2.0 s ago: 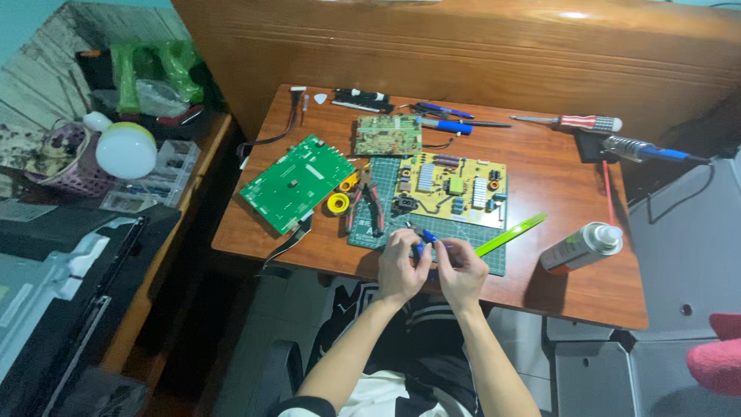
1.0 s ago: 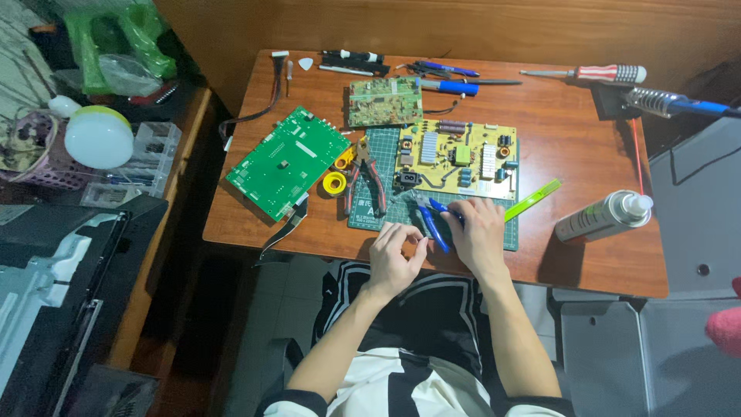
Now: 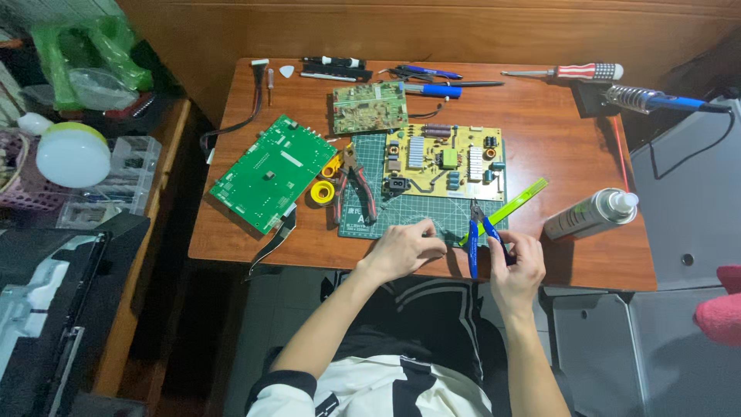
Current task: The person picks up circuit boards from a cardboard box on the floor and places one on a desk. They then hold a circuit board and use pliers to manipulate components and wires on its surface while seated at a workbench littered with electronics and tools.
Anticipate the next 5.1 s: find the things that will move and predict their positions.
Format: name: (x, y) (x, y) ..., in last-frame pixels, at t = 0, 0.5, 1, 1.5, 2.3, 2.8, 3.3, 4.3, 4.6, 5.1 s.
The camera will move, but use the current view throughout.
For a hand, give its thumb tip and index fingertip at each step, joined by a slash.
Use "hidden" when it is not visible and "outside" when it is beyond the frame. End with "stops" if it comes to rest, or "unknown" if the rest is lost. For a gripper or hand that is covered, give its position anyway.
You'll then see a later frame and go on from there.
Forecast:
blue-handled flush cutters: (480, 231) (413, 229) (409, 229) (409, 229) (409, 229) (409, 229) (409, 229) (409, 229) (409, 229) (403, 221)
small blue electronic component: (408, 230) (403, 222) (405, 224) (410, 224) (411, 223) (414, 224) (414, 225) (405, 226) (403, 225) (358, 225)
left hand: (444, 253)/(439, 253) (412, 215)/(408, 211) (411, 216)/(408, 214) (412, 220)/(412, 220) (413, 219)/(414, 219) (412, 222)/(411, 223) (412, 225)/(414, 228) (412, 228)/(414, 229) (409, 225)/(412, 225) (358, 226)/(361, 225)
right hand: (490, 238)/(498, 235) (426, 229)/(431, 221) (414, 224)/(414, 219) (419, 222)/(416, 225) (421, 223)/(417, 225) (424, 224)/(423, 218) (418, 227)/(416, 225) (521, 230)/(546, 238) (500, 236)/(507, 234) (424, 223)/(426, 216)

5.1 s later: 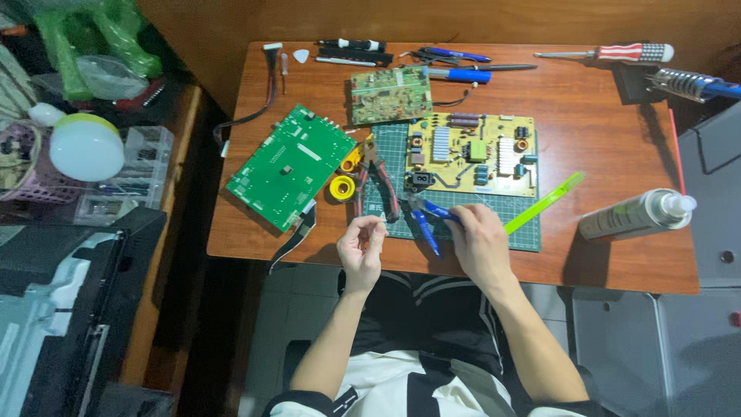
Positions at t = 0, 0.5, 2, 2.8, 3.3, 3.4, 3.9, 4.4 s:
blue-handled flush cutters: (427, 218) (339, 181) (332, 189) stops
yellow power supply circuit board: (471, 154) (471, 154) (471, 154) (473, 154) (477, 147) (474, 148) (466, 158) (451, 170)
small blue electronic component: (381, 222) (337, 227) (459, 228) (512, 217) (510, 213) (509, 212) (513, 217) (473, 227)
left hand: (381, 224)/(384, 222) (335, 229)/(337, 226) (431, 191)/(421, 165) (427, 182)/(422, 172) (430, 162)/(425, 152) (425, 162)/(417, 146) (424, 179)/(392, 146) (404, 194)/(377, 159)
right hand: (449, 220)/(452, 212) (359, 189)/(362, 180) (460, 229)/(464, 233) (512, 215)/(519, 211) (512, 215)/(514, 208) (512, 214)/(515, 207) (516, 218)/(521, 213) (474, 228)/(479, 221)

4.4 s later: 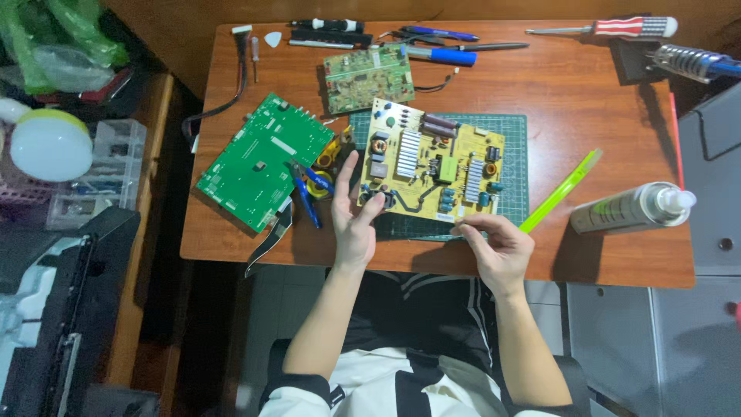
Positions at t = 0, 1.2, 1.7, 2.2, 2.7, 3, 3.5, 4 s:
small blue electronic component: (456, 225) (428, 209) (427, 211) (426, 208) (425, 212) stops
left hand: (382, 192)/(353, 154) (379, 209)/(359, 164) (376, 206)/(357, 163) (378, 206)/(359, 162) (381, 209)/(360, 165) (385, 210)/(362, 165) (386, 213)/(364, 166) (382, 216)/(360, 169)
right hand: (458, 226)/(462, 219) (436, 211)/(431, 209) (435, 209)/(430, 209) (434, 210)/(429, 209) (432, 213)/(426, 213) (429, 214)/(422, 214) stops

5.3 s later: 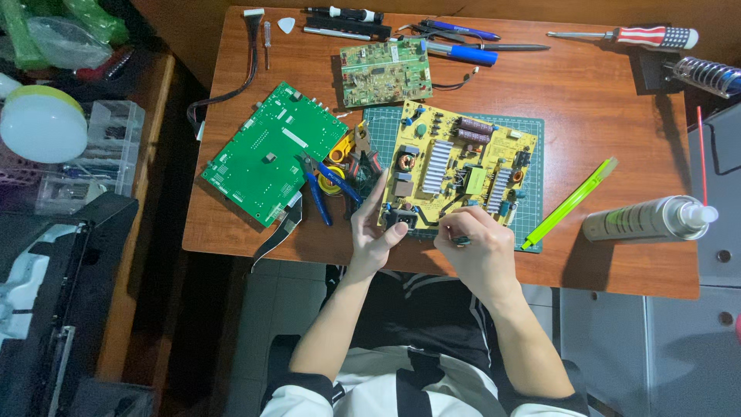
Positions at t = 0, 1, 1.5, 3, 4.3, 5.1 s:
yellow power supply circuit board: (460, 170) (451, 166) (460, 171) (468, 177) (470, 180) (472, 187)
small blue electronic component: hidden (439, 216) (446, 228) (452, 232) (455, 241) (458, 242)
left hand: (406, 228)/(384, 173) (411, 220)/(383, 167) (423, 235)/(393, 177) (427, 244)/(400, 186) (432, 254)/(407, 194) (435, 263)/(411, 205)
right hand: (451, 228)/(442, 228) (446, 221)/(439, 218) (451, 229)/(451, 217) (458, 234)/(456, 234) (462, 242)/(462, 237) (459, 244)/(464, 243)

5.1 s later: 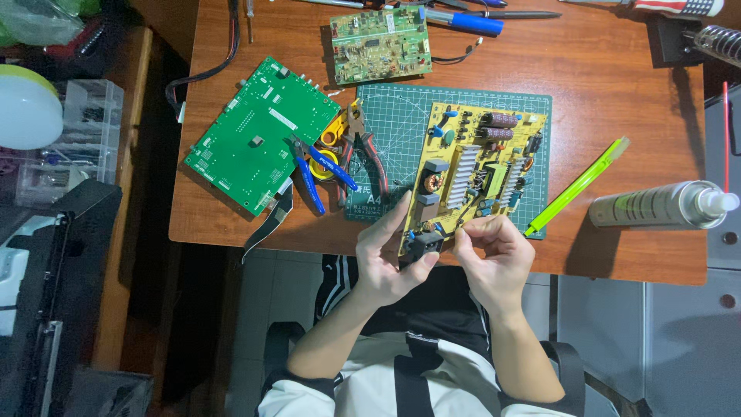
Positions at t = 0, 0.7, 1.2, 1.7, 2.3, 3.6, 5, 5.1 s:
yellow power supply circuit board: (476, 174) (475, 177) (478, 176) (476, 176) (478, 175) (473, 169) (457, 153) (455, 151)
small blue electronic component: (459, 229) (460, 230) (463, 231) (462, 231) (462, 230) (455, 226) (446, 210) (444, 208)
left hand: (435, 255)/(409, 193) (435, 258)/(409, 199) (440, 260)/(413, 199) (439, 259)/(411, 200) (439, 258)/(412, 200) (438, 250)/(408, 191) (420, 220)/(388, 162) (419, 214)/(388, 157)
right hand: (459, 232)/(465, 231) (460, 233)/(468, 233) (464, 232)/(472, 234) (463, 232)/(470, 232) (462, 230)/(470, 234) (464, 234)/(461, 232) (464, 210)/(452, 209) (463, 206)/(452, 207)

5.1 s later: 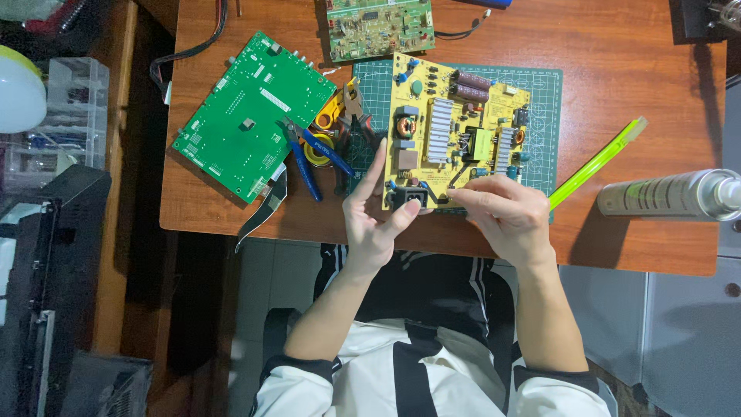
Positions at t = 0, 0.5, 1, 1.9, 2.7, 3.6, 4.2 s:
yellow power supply circuit board: (456, 137) (450, 135) (466, 138) (474, 136) (491, 146) (494, 130) (492, 127)
small blue electronic component: (443, 197) (443, 184) (454, 179) (468, 180) (483, 189) hidden hidden
left hand: (417, 205)/(384, 144) (399, 185)/(371, 135) (404, 176)/(381, 138) (418, 195)/(384, 156) (466, 202)/(466, 184) (481, 192)/(479, 190) (477, 190)/(473, 196)
right hand: (464, 195)/(452, 197) (460, 182)/(448, 181) (475, 195)/(481, 188) (460, 191)/(461, 183) (476, 197)/(479, 193) (474, 203)/(471, 197) (471, 207)/(469, 202)

